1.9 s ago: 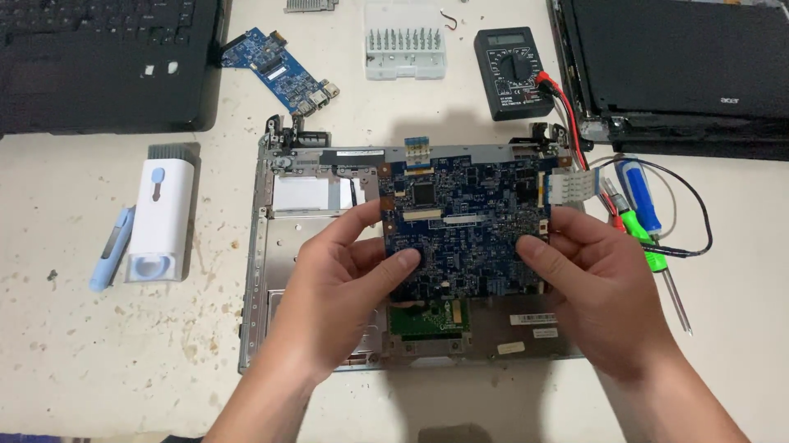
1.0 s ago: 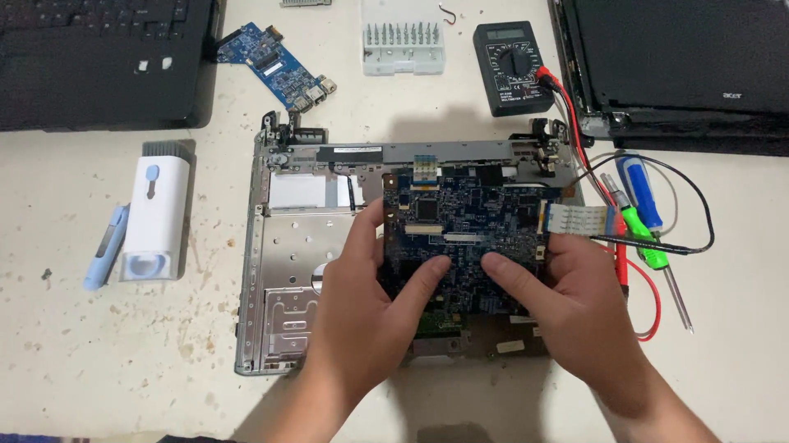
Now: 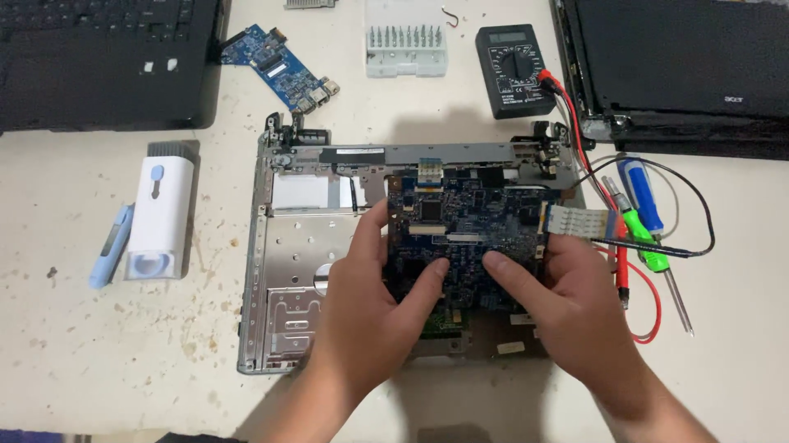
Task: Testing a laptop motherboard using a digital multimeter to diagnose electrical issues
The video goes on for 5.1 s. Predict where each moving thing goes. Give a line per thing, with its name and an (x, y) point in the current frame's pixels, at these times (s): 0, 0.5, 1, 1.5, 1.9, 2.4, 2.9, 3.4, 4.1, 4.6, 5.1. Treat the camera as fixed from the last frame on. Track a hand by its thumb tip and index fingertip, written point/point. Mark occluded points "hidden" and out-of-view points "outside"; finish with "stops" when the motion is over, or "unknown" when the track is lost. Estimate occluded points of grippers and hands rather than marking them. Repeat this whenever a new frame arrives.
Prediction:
left hand: (438, 264)/(415, 205) (418, 253)/(395, 265) (413, 258)/(404, 226) (414, 258)/(399, 215) (414, 262)/(414, 225) (415, 262)/(419, 229) (415, 261)/(422, 229) stops
right hand: (490, 259)/(483, 250) (522, 245)/(525, 245) (526, 237)/(532, 235) (579, 219)/(577, 198) (558, 217)/(552, 203) (541, 215)/(540, 205) (522, 229)/(508, 211) (512, 230)/(506, 213) (521, 223)/(526, 215) (520, 218)/(523, 210) (531, 212)/(529, 210)

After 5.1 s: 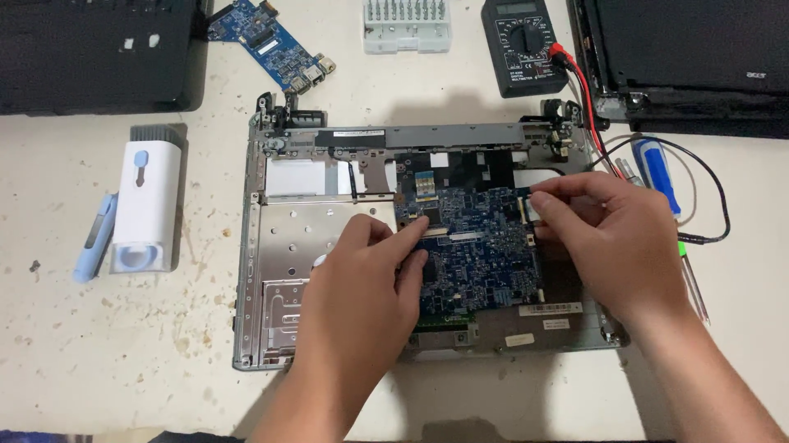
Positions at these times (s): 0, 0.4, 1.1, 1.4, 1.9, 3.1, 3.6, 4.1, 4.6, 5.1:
large blue motherboard with ribbon cables: (471, 247) (470, 247) (471, 248) (471, 248) (471, 249) (470, 247) (472, 250) (482, 253) (492, 254) (492, 254)
red multimeter probe: hidden hidden hidden hidden hidden hidden (644, 259) (649, 243) (723, 151) (499, 241)
black multimeter probe: (689, 237) (689, 237) (689, 237) (689, 237) (689, 237) (689, 237) (689, 237) (644, 224) (732, 181) (561, 249)
left hand: (418, 255)/(427, 223) (419, 254)/(426, 221) (418, 255)/(427, 221) (418, 256)/(428, 221) (418, 256)/(428, 222) (417, 255)/(426, 221) (416, 256)/(425, 221) (417, 248)/(419, 220) (429, 251)/(439, 230) (507, 309)/(491, 244)
right hand: (537, 200)/(535, 199) (529, 200)/(538, 206) (533, 205)/(536, 207) (542, 202)/(541, 204) (539, 201)/(546, 208) (566, 194)/(573, 188) (675, 192)/(644, 162) (630, 251)/(655, 240) (731, 199)/(734, 171) (548, 267)/(514, 258)

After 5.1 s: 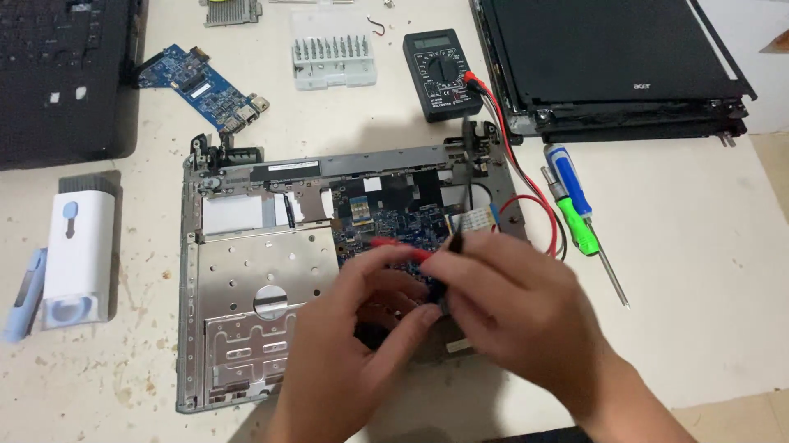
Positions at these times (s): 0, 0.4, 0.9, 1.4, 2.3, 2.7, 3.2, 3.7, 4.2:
red multimeter probe: (404, 251) (455, 215) (578, 196) (448, 302) (402, 335) (283, 266) (340, 287) (292, 307) (307, 307)
black multimeter probe: (451, 252) (396, 265) (391, 270) (441, 318) (723, 208) (738, 169) (548, 237) (488, 317) (444, 255)
left hand: (429, 312)/(411, 254) (403, 301)/(367, 222) (392, 302)/(367, 223) (440, 327)/(446, 307) (384, 311)/(405, 324) (276, 242)/(314, 195) (334, 302)/(351, 241) (319, 256)/(332, 243) (328, 258)/(356, 247)
right hand: (458, 270)/(427, 265) (510, 238)/(497, 216) (587, 226)/(620, 206) (462, 333)/(442, 297) (764, 195)/(750, 199) (774, 215)/(747, 201) (526, 232)/(514, 228) (437, 291)/(428, 288) (442, 253)/(424, 237)

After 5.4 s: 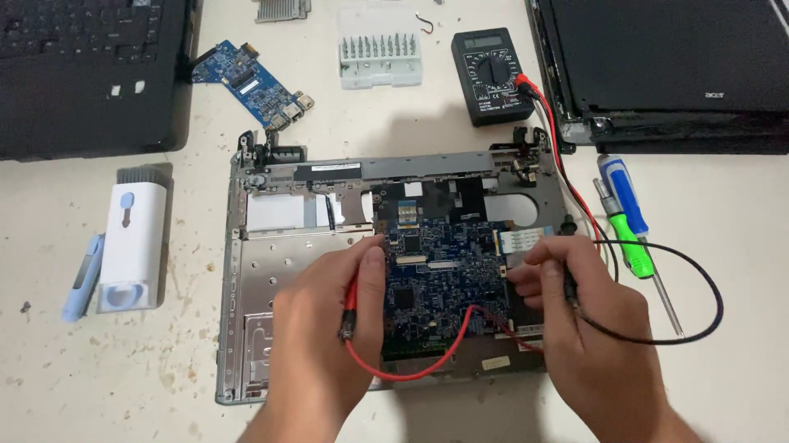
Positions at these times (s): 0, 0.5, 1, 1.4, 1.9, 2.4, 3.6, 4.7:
large blue motherboard with ribbon cables: (445, 276) (457, 262) (455, 264) (463, 270) (464, 266) (448, 264) (455, 262) (455, 262)
red multimeter probe: (353, 293) (356, 301) (368, 307) (368, 315) (364, 301) (362, 304) (355, 266) (357, 242)
black multimeter probe: (568, 271) (582, 263) (557, 260) (542, 265) (544, 267) (538, 253) (491, 253) (464, 247)
left hand: (373, 257)/(393, 248) (377, 260)/(400, 246) (393, 273)/(410, 247) (390, 283)/(412, 257) (393, 262)/(417, 250) (388, 293)/(399, 247) (368, 244)/(371, 258) (363, 229)/(366, 243)
right hand: (548, 265)/(526, 264) (557, 254)/(533, 255) (539, 255)/(516, 255) (523, 264)/(516, 256) (518, 262)/(518, 258) (507, 263)/(505, 254) (477, 253)/(476, 228) (441, 240)/(430, 228)

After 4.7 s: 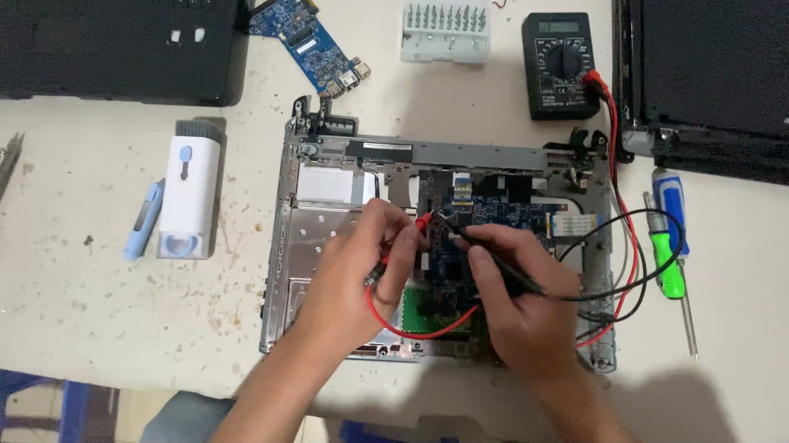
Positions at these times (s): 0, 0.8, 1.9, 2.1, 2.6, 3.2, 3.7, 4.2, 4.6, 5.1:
large blue motherboard with ribbon cables: (487, 258) (487, 258) (490, 259) (473, 261) (461, 260) (451, 254) stops
red multimeter probe: (401, 242) (408, 248) (385, 260) (369, 261) (369, 257) (386, 261) (383, 263) (387, 261) (393, 247) (393, 254)
black multimeter probe: (499, 261) (491, 270) (608, 270) (574, 264) (539, 259) (491, 265) (483, 268) (479, 270) (486, 258) (485, 263)
left hand: (409, 232)/(408, 243) (423, 236)/(414, 240) (413, 237)/(427, 251) (394, 233)/(416, 244) (393, 235)/(409, 241) (405, 246)/(401, 260) (405, 250)/(401, 263) (413, 241)/(405, 259) (418, 232)/(409, 250) (417, 233)/(407, 255)
right hand: (479, 252)/(469, 236) (465, 259)/(458, 245) (585, 237)/(551, 235) (552, 235)/(524, 235) (516, 238)/(496, 233) (478, 257)/(470, 246) (469, 260)/(463, 249) (469, 261)/(461, 248) (474, 254)/(466, 241) (467, 256)/(465, 243)

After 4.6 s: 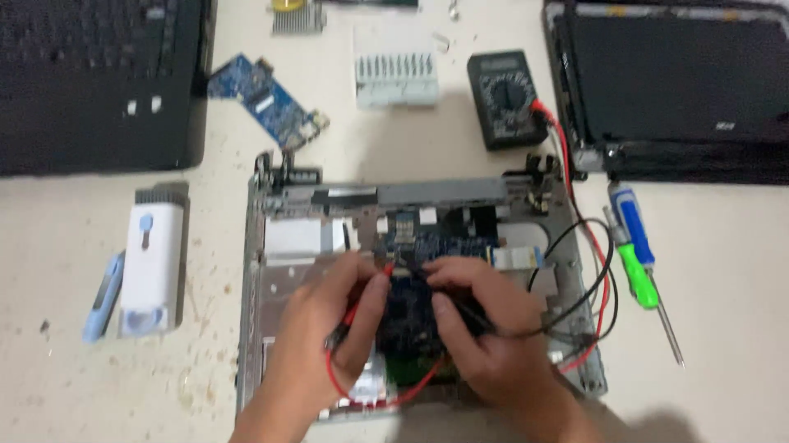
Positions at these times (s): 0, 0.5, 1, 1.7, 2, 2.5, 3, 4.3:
red multimeter probe: (359, 303) (359, 310) (355, 320) (354, 322) (352, 322) (344, 317) (338, 324) (333, 305)
black multimeter probe: (454, 303) (455, 307) (459, 306) (453, 308) (452, 308) (451, 303) (450, 314) (439, 283)
left hand: (382, 285)/(377, 303) (381, 285)/(375, 309) (379, 293)/(375, 317) (376, 294)/(374, 319) (378, 295)/(376, 318) (364, 288)/(371, 312) (358, 306)/(364, 323) (353, 275)/(359, 301)
right hand: (442, 300)/(433, 287) (436, 302)/(433, 288) (439, 301)/(436, 290) (430, 303)/(427, 291) (431, 303)/(425, 291) (430, 295)/(426, 284) (432, 308)/(426, 293) (426, 280)/(420, 270)

